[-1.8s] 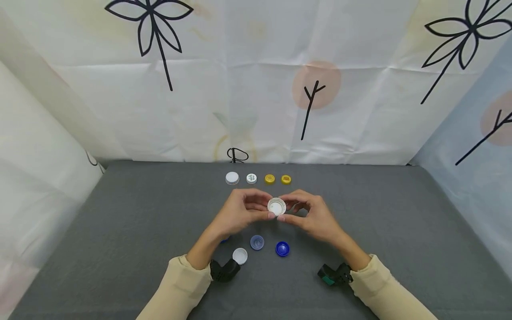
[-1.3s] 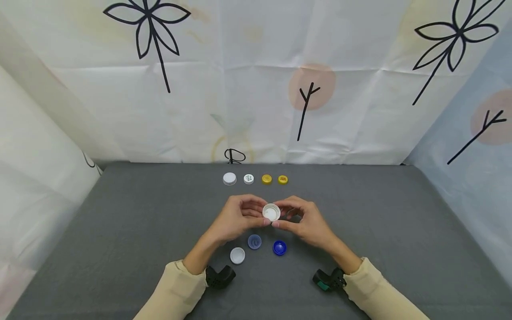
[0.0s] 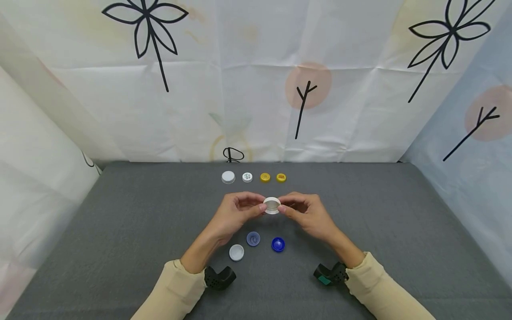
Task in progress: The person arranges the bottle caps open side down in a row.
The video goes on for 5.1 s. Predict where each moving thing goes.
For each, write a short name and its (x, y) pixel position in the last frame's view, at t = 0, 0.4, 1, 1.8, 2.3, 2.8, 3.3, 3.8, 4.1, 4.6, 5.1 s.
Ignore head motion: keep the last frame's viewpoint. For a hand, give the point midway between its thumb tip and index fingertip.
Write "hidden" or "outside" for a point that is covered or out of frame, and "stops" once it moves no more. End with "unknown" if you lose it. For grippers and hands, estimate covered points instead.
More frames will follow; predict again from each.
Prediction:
large plain white bottle cap: (272, 205) (273, 205) (273, 208) (255, 205) (211, 179) (206, 177) stops
large dark blue bottle cap: (217, 231) (217, 231) (217, 231) (217, 231) (217, 231) (217, 231) (217, 231) (217, 231) (217, 231) (222, 224) (257, 204)
left hand: (266, 206) (267, 207) (270, 211) (255, 210) (211, 183) (204, 179) (204, 178) (209, 201) (213, 232) (218, 228) (253, 207)
right hand: (276, 207) (277, 208) (275, 211) (256, 208) (212, 183) (204, 179) (207, 176) (218, 203) (221, 230) (222, 227) (256, 208)

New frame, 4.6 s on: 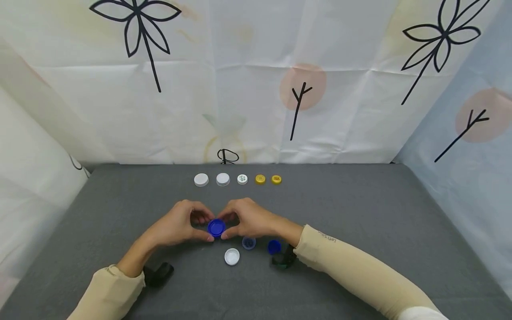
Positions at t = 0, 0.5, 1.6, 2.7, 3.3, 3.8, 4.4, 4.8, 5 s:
large dark blue bottle cap: (217, 228) (253, 207) (264, 202) (267, 202) (291, 182) (296, 177) stops
left hand: (213, 232) (249, 210) (257, 204) (264, 204) (289, 186) (294, 177) (292, 180) (285, 177) (279, 186)
right hand: (217, 231) (252, 211) (269, 202) (268, 205) (292, 186) (297, 179) (297, 181) (298, 183) (294, 195)

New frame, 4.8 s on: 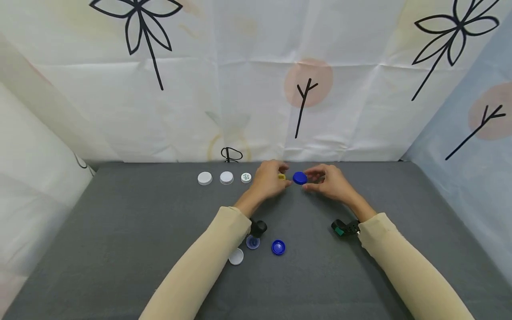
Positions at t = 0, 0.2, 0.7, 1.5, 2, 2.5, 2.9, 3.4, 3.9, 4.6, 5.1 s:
small dark blue bottle cap: (278, 247) (278, 247) (278, 247) (278, 244) (279, 229) (280, 221) (279, 219) (280, 220) (282, 217) (313, 182) (321, 174)
left hand: (289, 176) (284, 185) (277, 233) (272, 246) (275, 232) (274, 223) (274, 222) (275, 222) (280, 219) (311, 184) (321, 175)
right hand: (303, 182) (299, 194) (283, 235) (278, 247) (279, 232) (280, 225) (282, 220) (283, 224) (284, 220) (313, 186) (322, 175)

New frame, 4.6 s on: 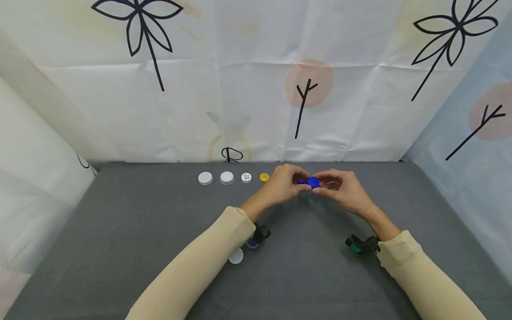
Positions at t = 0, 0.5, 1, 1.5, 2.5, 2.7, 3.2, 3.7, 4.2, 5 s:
small dark blue bottle cap: (313, 182) (321, 174) (319, 178) stops
pale blue bottle cap with logo: (253, 244) (253, 244) (253, 244) (253, 244) (253, 244) (251, 239) (255, 234) (260, 217) stops
left hand: (311, 184) (321, 175) (318, 178) (315, 172) (249, 235) (247, 244) (252, 238) (256, 219) stops
right hand: (313, 186) (322, 175) (321, 179) (321, 178) (255, 238) (251, 242) (254, 237) (262, 219) stops

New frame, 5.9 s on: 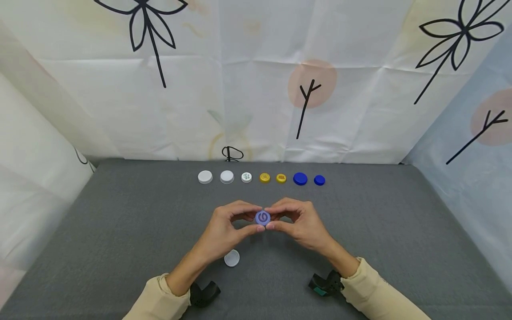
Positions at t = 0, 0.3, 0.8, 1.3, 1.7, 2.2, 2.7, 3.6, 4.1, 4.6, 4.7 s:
pale blue bottle cap with logo: (262, 218) (261, 218) (261, 219) (204, 184) (184, 176) stops
white bottle cap with green logo: (232, 258) (232, 258) (232, 258) (232, 258) (232, 258) (232, 258) (232, 258) (243, 243) (260, 219) (265, 214) (265, 213)
left hand: (263, 221) (262, 221) (263, 223) (205, 187) (183, 176) (183, 179) (216, 210) (242, 248) (260, 223) (259, 214) (258, 216)
right hand: (266, 221) (266, 221) (265, 222) (265, 222) (262, 226) (261, 229) (254, 236) (248, 245) (260, 224) (265, 218) (265, 217)

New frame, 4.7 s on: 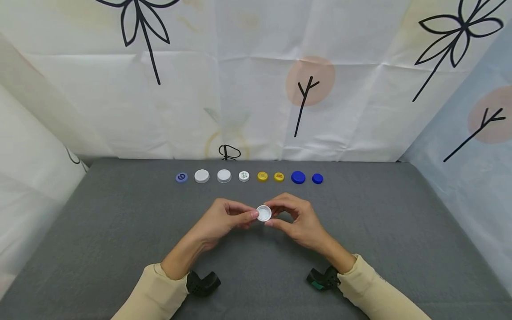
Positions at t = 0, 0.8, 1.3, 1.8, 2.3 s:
white bottle cap with green logo: (263, 213) (265, 209) (265, 208) (268, 212) (306, 180)
right hand: (263, 217) (267, 213) (267, 213) (265, 216) (306, 184)

